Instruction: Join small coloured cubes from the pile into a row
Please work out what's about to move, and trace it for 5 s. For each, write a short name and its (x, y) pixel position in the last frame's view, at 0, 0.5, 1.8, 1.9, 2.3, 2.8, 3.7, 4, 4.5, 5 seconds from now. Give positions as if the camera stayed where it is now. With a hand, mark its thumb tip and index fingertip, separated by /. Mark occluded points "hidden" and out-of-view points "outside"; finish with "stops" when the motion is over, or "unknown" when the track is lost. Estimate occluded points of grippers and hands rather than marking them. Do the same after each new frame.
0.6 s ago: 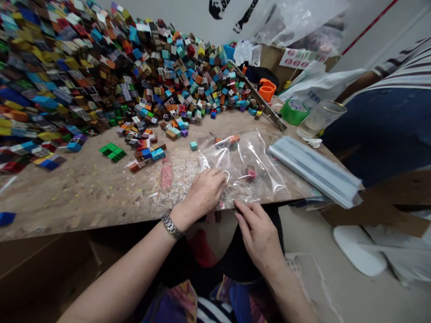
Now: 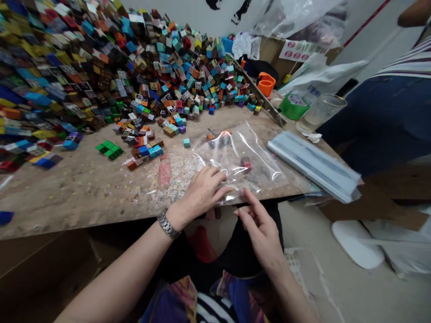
row of pink and blue cubes: (137, 161) (137, 161) (143, 162) (145, 166) (143, 169) (143, 171) (151, 180) (154, 180) (156, 182) (141, 182)
light blue cube pair: (154, 151) (154, 151) (161, 160) (163, 163) (165, 163) (167, 163) stops
left hand: (231, 187)/(225, 184) (207, 188)/(208, 188) (142, 167)/(145, 161) (143, 170)/(147, 164) (144, 174)/(145, 161) (142, 176)/(145, 166) (148, 185)/(150, 176) (150, 183)/(153, 181) (152, 186)/(156, 180) (137, 185)/(140, 183)
right hand: (241, 209)/(242, 190) (241, 215)/(234, 201) (160, 162)/(159, 161) (164, 163)/(165, 164) (164, 164)/(160, 156) (151, 168)/(145, 166) (167, 179)/(163, 176) (167, 178)/(162, 177) (168, 180)/(161, 177) (153, 180)/(148, 179)

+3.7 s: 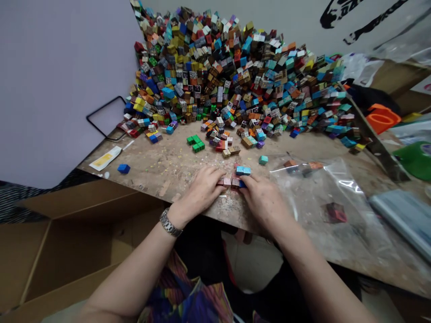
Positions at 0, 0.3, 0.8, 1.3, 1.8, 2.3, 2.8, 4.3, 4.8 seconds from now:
row of pink and blue cubes: (231, 182) (233, 183) (236, 186) (222, 180) (220, 179) (220, 178) (217, 177) stops
red and white cube piece: (222, 145) (222, 145) (222, 145) (222, 145) (222, 145) (222, 145) (222, 145) (220, 145) (217, 153)
left hand: (224, 185)/(228, 177) (226, 184)/(227, 182) (228, 187)/(232, 183) (215, 180)/(216, 180) (213, 178)/(215, 175) (213, 179)/(215, 175) (210, 178)/(213, 171) (209, 178)/(212, 166) (209, 178)/(211, 165)
right hand: (243, 187)/(238, 182) (244, 185)/(236, 181) (246, 189)/(237, 182) (230, 182)/(223, 178) (233, 182)/(227, 178) (231, 182)/(225, 178) (238, 163)/(232, 155) (211, 148)/(222, 140) (219, 156)/(213, 149)

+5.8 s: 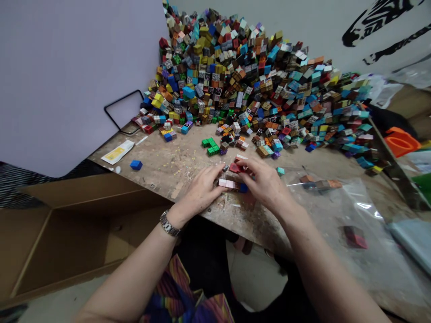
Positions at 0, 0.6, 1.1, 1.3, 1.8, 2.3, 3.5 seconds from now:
red and white cube piece: (234, 168) (227, 176) (229, 177) (229, 177) (229, 177) (230, 177) (234, 178)
red-brown and white cube piece: (240, 160) (241, 160) (241, 160) (241, 160) (241, 160) (242, 150) (243, 143)
left hand: (226, 185)/(228, 165) (226, 185)/(229, 169) (227, 185)/(229, 174) (227, 187)/(232, 170) (229, 184)/(231, 176) stops
right hand: (240, 170)/(233, 167) (235, 176)/(225, 176) (234, 180)/(226, 174) (237, 182)/(229, 176) (248, 158)/(243, 155) (242, 150)/(240, 152) (243, 186)/(235, 179)

